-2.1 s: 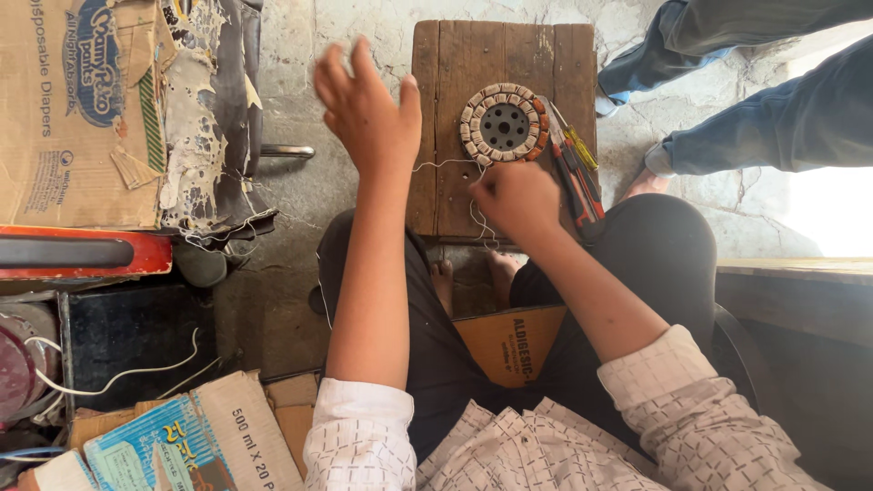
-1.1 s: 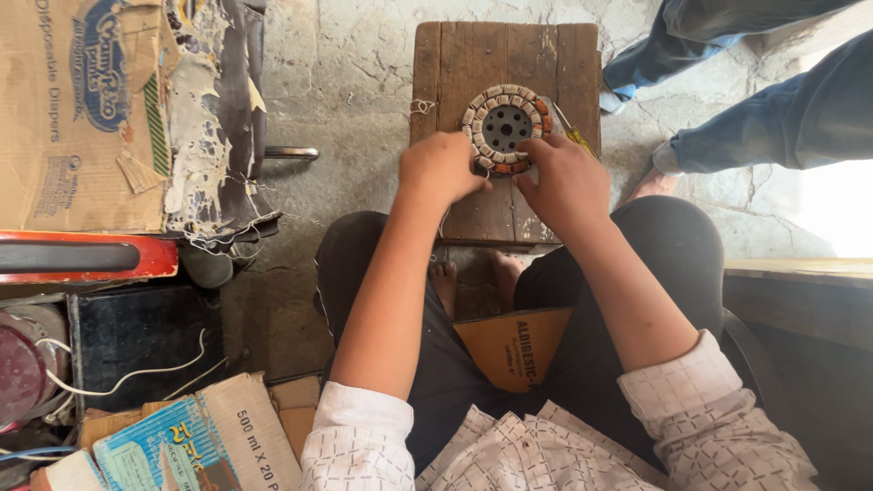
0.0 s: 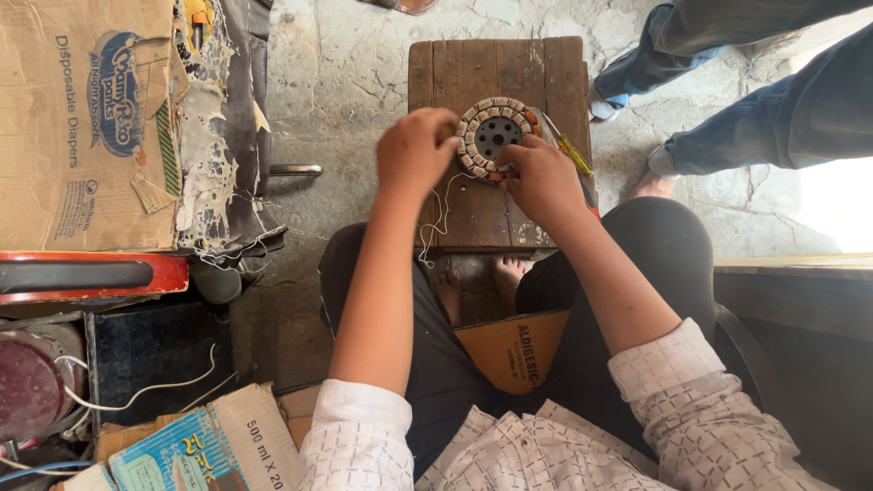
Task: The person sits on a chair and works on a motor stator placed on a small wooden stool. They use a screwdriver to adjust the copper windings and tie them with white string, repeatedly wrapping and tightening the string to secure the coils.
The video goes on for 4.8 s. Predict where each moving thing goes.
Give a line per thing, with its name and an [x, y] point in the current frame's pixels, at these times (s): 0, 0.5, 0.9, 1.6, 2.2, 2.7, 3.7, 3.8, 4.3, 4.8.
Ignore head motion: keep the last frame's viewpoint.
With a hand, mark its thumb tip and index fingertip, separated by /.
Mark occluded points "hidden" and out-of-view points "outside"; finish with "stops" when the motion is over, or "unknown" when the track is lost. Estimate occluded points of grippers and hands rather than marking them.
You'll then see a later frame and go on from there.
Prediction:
long white string: [441, 203] [484, 167] [466, 168] [427, 232] [454, 203] [451, 202] [476, 192] [478, 191] [474, 151] [504, 140]
left hand: [464, 138]/[459, 129] [472, 169]/[482, 168] [472, 165]/[470, 159] [485, 177]/[486, 179] [444, 141]/[445, 149] [461, 123]/[457, 129] [493, 147]/[498, 144] [493, 135]/[497, 135] [480, 111]/[487, 98] [510, 144]/[508, 144]
right hand: [505, 185]/[503, 165] [512, 184]/[504, 165] [507, 186]/[505, 164] [508, 191]/[506, 166] [518, 183]/[507, 165] [497, 180]/[492, 179] [517, 159]/[516, 138] [520, 161]/[511, 131] [507, 146]/[508, 140] [525, 140]/[527, 129]

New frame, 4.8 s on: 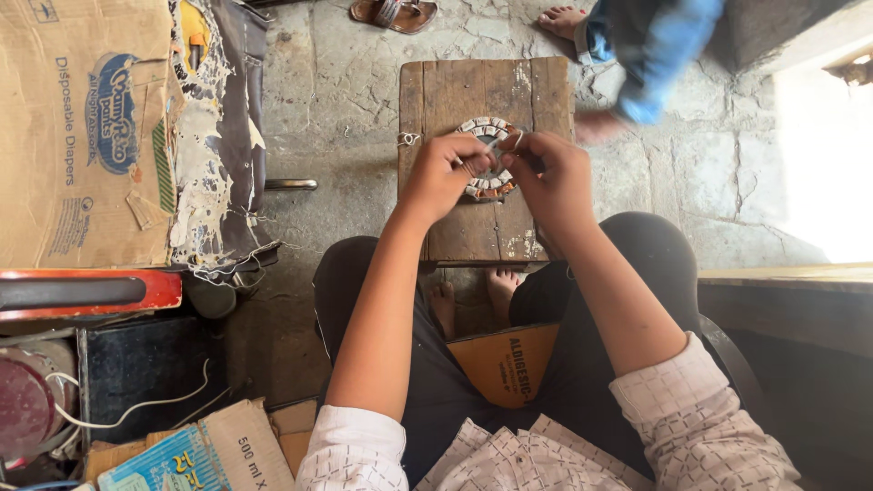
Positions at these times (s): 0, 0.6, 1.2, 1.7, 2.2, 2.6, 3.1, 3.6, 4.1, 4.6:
long white string: [487, 158] [460, 150] [450, 214] [475, 229] [472, 210] [469, 206] [476, 194] [488, 212] [477, 254] [457, 311]
left hand: [494, 162]/[492, 162] [418, 135]/[427, 152] [409, 171]/[403, 165] [484, 187]/[476, 178] [457, 193]/[462, 192] [458, 208]/[455, 197] [490, 247]/[477, 208] [486, 228]/[479, 185] [458, 197]/[456, 182] [470, 208]/[473, 214]
right hand: [507, 158]/[508, 148] [505, 164]/[502, 169] [526, 199]/[527, 189] [497, 203]/[491, 181] [516, 192]/[512, 184] [522, 166]/[520, 165] [553, 138]/[550, 147] [538, 162]/[540, 168] [467, 386]/[462, 380] [474, 421]/[462, 412]

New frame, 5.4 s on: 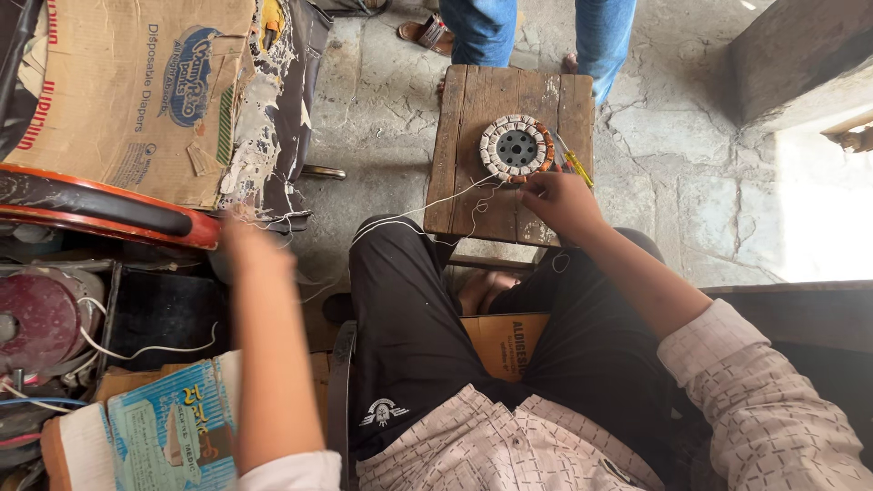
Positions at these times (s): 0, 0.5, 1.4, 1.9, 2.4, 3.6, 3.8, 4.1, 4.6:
round motor stator with copper windings: [516, 149] [516, 149] [516, 149] [515, 157] [512, 169] stops
long white string: [409, 214] [394, 221] [392, 225] [406, 228] [399, 224] [389, 226] [415, 213] [440, 244] [382, 228]
left hand: [249, 182]/[248, 194] [490, 187]/[479, 176] [503, 193]/[492, 194] [511, 219]/[502, 224] [495, 207]/[486, 197] [454, 165]/[450, 160] [408, 186]/[411, 193] [433, 181]/[431, 183] [462, 203]/[455, 200]
right hand: [522, 197]/[528, 195] [517, 212]/[528, 208] [523, 203]/[524, 190] [528, 205]/[524, 178] [521, 212]/[516, 190] [516, 207]/[510, 196] [511, 210]/[506, 206] [516, 211]/[510, 207] [507, 215]/[508, 209]

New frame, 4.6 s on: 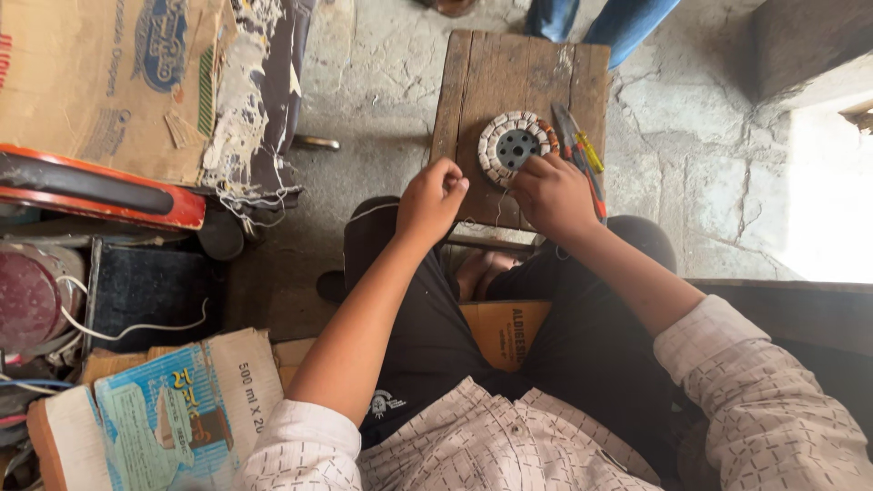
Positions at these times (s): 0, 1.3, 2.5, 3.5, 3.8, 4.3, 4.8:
long white string: [379, 207] [381, 206] [384, 207] [481, 195] [490, 193] [505, 191] [506, 199]
left hand: [466, 182]/[458, 178] [475, 194]/[464, 189] [476, 202]/[466, 196] [478, 204]/[467, 198] [476, 202]/[467, 197] [484, 180]/[481, 184] [502, 220]/[509, 230]
right hand: [514, 196]/[515, 190] [524, 187]/[514, 180] [520, 187]/[515, 180] [527, 190]/[532, 182] [535, 180]/[537, 172] [542, 208]/[542, 206] [523, 263]/[515, 253]

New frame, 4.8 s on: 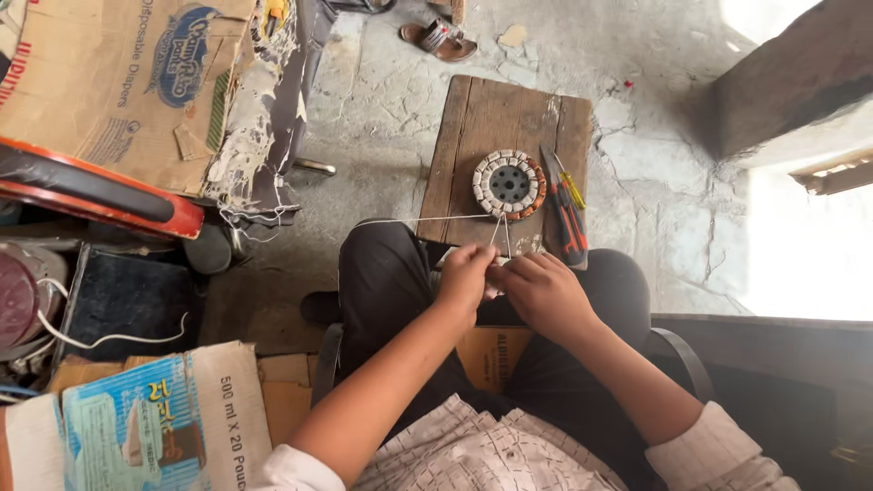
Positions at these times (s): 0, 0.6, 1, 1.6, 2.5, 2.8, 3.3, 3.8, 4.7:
left hand: [490, 250]/[496, 260] [508, 271]/[518, 282] [510, 283]/[515, 297] [491, 245]/[491, 270] [498, 270]/[513, 268] [484, 249]/[496, 266] [513, 271]/[516, 299] [511, 276]/[505, 285] [494, 219]/[478, 175]
right hand: [509, 291]/[502, 282] [528, 252]/[520, 252] [512, 259]/[508, 266] [493, 294]/[490, 293] [508, 274]/[509, 271] [497, 313]/[495, 308] [527, 255]/[514, 260] [521, 261]/[505, 257] [517, 166]/[509, 174]

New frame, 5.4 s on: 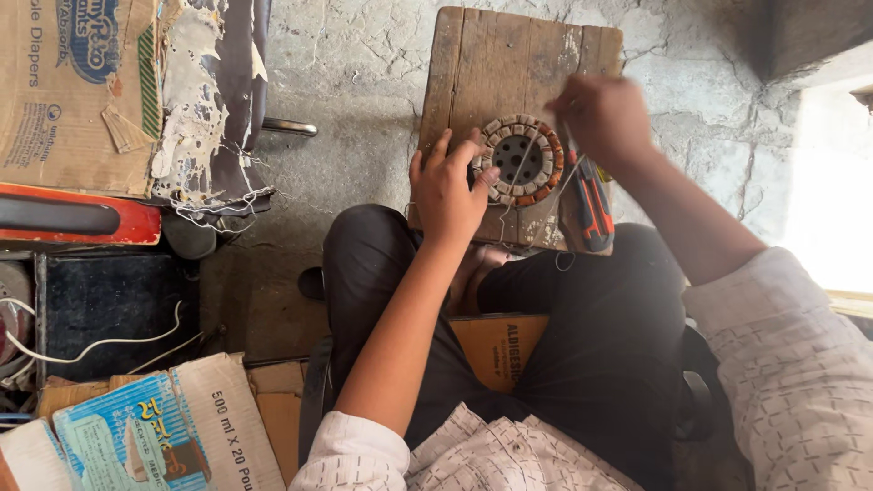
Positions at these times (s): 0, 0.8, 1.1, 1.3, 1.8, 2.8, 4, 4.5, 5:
long white string: [524, 161] [491, 265] [493, 274] [513, 220] [510, 219] [446, 291] [493, 245] [490, 236] [498, 218]
left hand: [497, 172]/[482, 152] [522, 198]/[512, 227] [526, 182]/[508, 211] [521, 266]/[498, 286] [503, 248]/[516, 250] [436, 173]/[437, 172] [509, 216]/[499, 219] [500, 196]/[487, 197] [498, 192]/[485, 199]
right hand: [547, 103]/[564, 106] [467, 379]/[483, 367] [494, 293]/[496, 283] [517, 277]/[500, 247] [523, 269]/[520, 277] [502, 452]/[501, 446] [530, 271]/[534, 253] [540, 244]/[544, 236] [518, 200]/[520, 192]

